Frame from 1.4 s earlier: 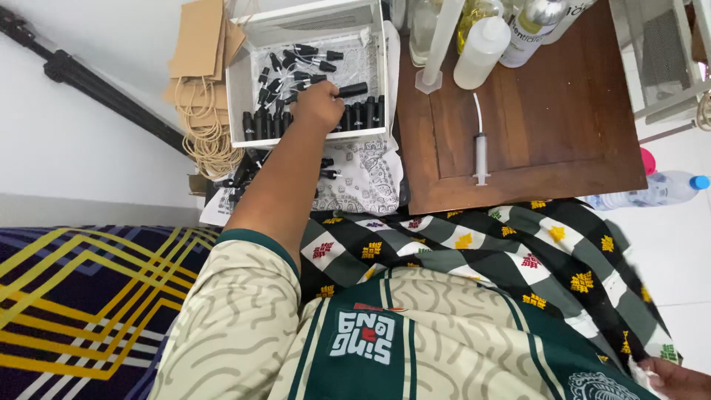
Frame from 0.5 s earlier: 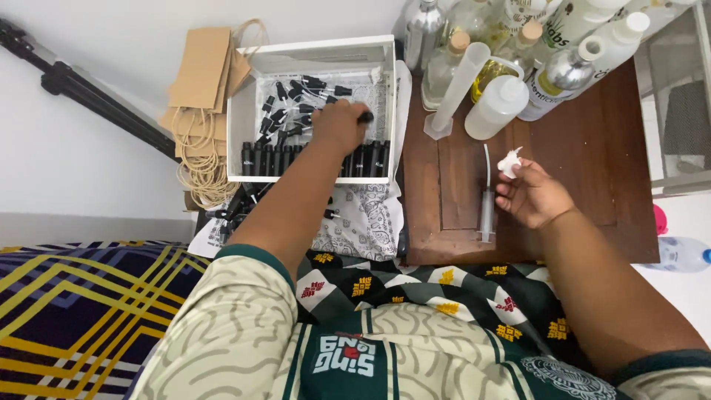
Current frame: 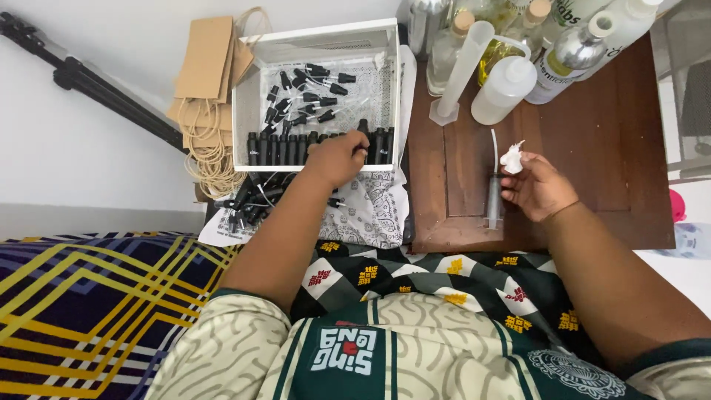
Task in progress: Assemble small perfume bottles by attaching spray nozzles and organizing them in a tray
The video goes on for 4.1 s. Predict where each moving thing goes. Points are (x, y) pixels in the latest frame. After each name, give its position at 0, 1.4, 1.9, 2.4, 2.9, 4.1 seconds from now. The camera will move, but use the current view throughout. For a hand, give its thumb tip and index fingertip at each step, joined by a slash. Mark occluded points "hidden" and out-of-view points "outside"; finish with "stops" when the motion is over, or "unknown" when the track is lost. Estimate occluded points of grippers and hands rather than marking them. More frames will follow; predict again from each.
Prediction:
small black perfume bottle: (362, 133) (370, 151) stops
crumpled white tissue: (512, 159) (517, 200) (529, 218) (470, 236) (437, 261) (486, 211)
black spray nozzle with dip tube: (334, 202) (334, 202) (343, 202) (384, 235) (417, 259) (400, 254)
small clear plastic cap: hidden (345, 202) (366, 222) (388, 243) (409, 263) (394, 259)
left hand: (362, 151)/(365, 146) (330, 208)/(321, 189) (325, 209)/(335, 198) (374, 228)/(388, 211) (422, 246)/(434, 239) (407, 238)/(418, 236)
right hand: (521, 159)/(520, 157) (526, 201)/(519, 202) (536, 218)/(535, 221) (472, 241)/(474, 233) (440, 267)/(433, 256) (485, 221)/(494, 212)

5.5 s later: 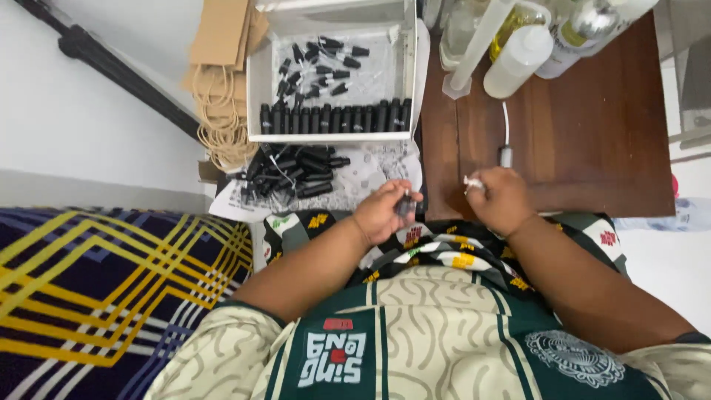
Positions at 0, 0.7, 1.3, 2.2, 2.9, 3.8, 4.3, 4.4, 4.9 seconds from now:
crumpled white tissue: (472, 182) hidden hidden hidden (482, 236) (479, 241) (471, 247) (470, 244) (466, 261)
black spray nozzle with dip tube: (404, 204) (438, 220) (437, 216) (434, 206) (439, 231) (443, 238) (441, 240) (438, 233) (438, 240)
small clear plastic cap: (401, 210) (448, 226) (458, 224) (482, 218) (460, 237) (456, 242) hidden hidden hidden
left hand: (400, 189)/(408, 186) (436, 231)/(438, 212) (460, 242)/(441, 225) (485, 234)/(452, 206) (464, 239)/(456, 225) (467, 254)/(456, 234) (469, 260)/(454, 246) (463, 254)/(452, 241) (469, 272)/(452, 250)
right hand: (469, 186)/(467, 182) (447, 227)/(446, 240) (452, 222)/(457, 241) (464, 225)/(469, 215) (476, 238)/(475, 229) (487, 247)/(481, 234) (477, 254)/(476, 247) (480, 252)/(473, 246) (477, 262)/(476, 257)

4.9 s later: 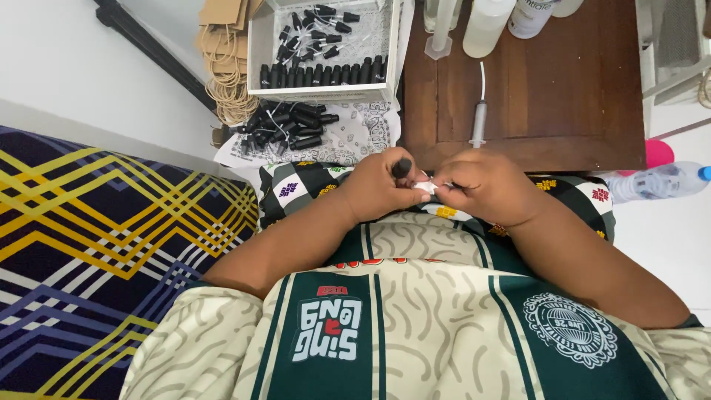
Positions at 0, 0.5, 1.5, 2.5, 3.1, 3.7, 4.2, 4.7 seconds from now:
crumpled white tissue: (425, 187) (430, 172) (425, 181) (422, 178) (421, 175) (423, 176) (437, 193) (431, 194)
black spray nozzle with dip tube: (401, 168) (388, 148) (390, 160) (393, 178) (391, 174) (388, 163) (400, 208) (384, 193)
left hand: (427, 196)/(414, 179) (418, 169)/(402, 155) (422, 179)/(403, 167) (422, 184)/(405, 175) (426, 181)/(402, 172) (419, 182)/(399, 165) (427, 193)/(409, 192) (417, 194)/(398, 192)
right hand: (435, 188)/(434, 184) (439, 174)/(443, 170) (431, 179)/(431, 178) (430, 180)/(429, 177) (431, 178)/(429, 177) (431, 181)/(430, 177) (435, 184)/(430, 184) (436, 190)/(431, 193)

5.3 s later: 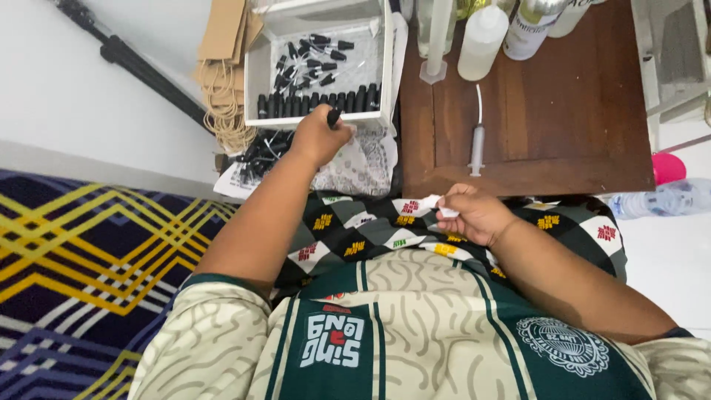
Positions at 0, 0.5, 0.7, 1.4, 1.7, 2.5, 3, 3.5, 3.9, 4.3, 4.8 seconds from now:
crumpled white tissue: (438, 206) (427, 207) (421, 210) (431, 190) (417, 206) (424, 229) (438, 223) (425, 224) (424, 221) (425, 220) (420, 213)
black spray nozzle with dip tube: (333, 117) (351, 59) (354, 60) (374, 165) (402, 214) (403, 223) (366, 198) (329, 100) (309, 81) hidden hidden
left hand: (350, 135)/(341, 129) (364, 75)/(354, 72) (372, 66)/(360, 74) (374, 150)/(383, 161) (415, 203)/(418, 194) (403, 230)/(417, 219) (362, 203)/(376, 198) (342, 102)/(342, 102) (314, 80)/(318, 80) (303, 78)/(314, 68) (319, 74)/(320, 67)
right hand: (440, 203)/(446, 202) (430, 205)/(421, 198) (421, 206)/(416, 201) (436, 187)/(431, 176) (419, 206)/(412, 189) (421, 236)/(420, 231) (436, 227)/(440, 224) (425, 228)/(425, 224) (425, 225)/(423, 224) (427, 223)/(426, 226) (420, 215)/(420, 218)

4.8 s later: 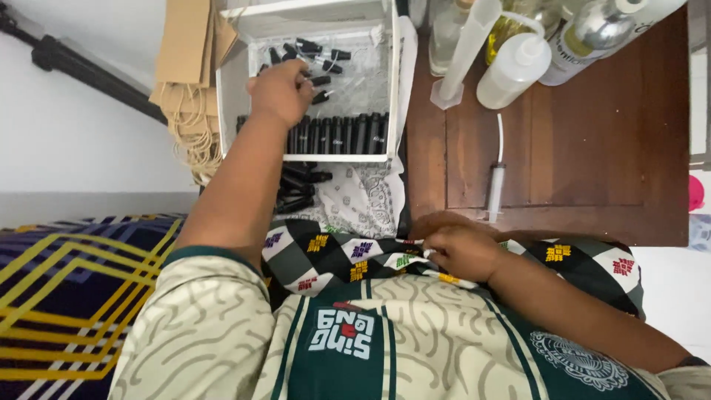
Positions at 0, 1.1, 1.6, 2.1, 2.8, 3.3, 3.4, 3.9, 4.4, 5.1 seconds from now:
crumpled white tissue: (429, 253) (453, 242) (449, 274) (428, 272) (422, 261) (418, 254) (417, 258) hidden hidden hidden
black spray nozzle with dip tube: hidden (243, 169) (431, 260) (429, 259) hidden hidden hidden (301, 215) (318, 215) (314, 216)
small clear plastic cap: hidden hidden (446, 255) (444, 256) hidden hidden hidden (480, 190) (475, 198) (467, 210)
left hand: (307, 84)/(309, 73) (247, 176)/(258, 179) (413, 281)/(418, 277) (427, 283)/(420, 248) (426, 266)/(420, 251) (421, 292)/(406, 286) (418, 295)/(405, 289) (299, 211)/(310, 216) (314, 213)/(328, 217) (310, 216)/(325, 216)
right hand: (430, 258)/(429, 259) (450, 236)/(448, 228) (440, 255)/(425, 254) (430, 264)/(433, 274) (422, 243)/(429, 257) (420, 259)/(429, 271) (417, 263)/(426, 276) (474, 197)/(479, 193) (464, 218)/(483, 221) (457, 215)/(480, 215)

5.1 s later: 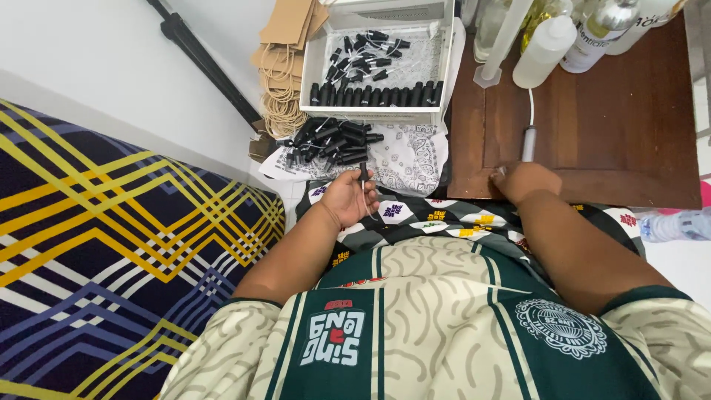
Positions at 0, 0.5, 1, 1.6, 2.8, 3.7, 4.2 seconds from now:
crumpled white tissue: hidden hidden hidden (460, 186) (478, 190) (460, 184) (461, 199)
black spray nozzle with dip tube: (363, 173) (360, 168) (367, 173) hidden (462, 182) (442, 164) (443, 171)
left hand: (360, 172)/(372, 174) (359, 167)/(369, 170) (368, 172)/(374, 174) (447, 175)/(448, 175) (453, 180)/(457, 174) (441, 167)/(443, 158) (441, 174)/(448, 168)
right hand: (492, 171)/(511, 178) (495, 173)/(507, 181) (500, 174)/(493, 166) (450, 187)/(451, 181) (469, 178)/(470, 173) (459, 181)/(461, 177) (458, 192)/(461, 183)

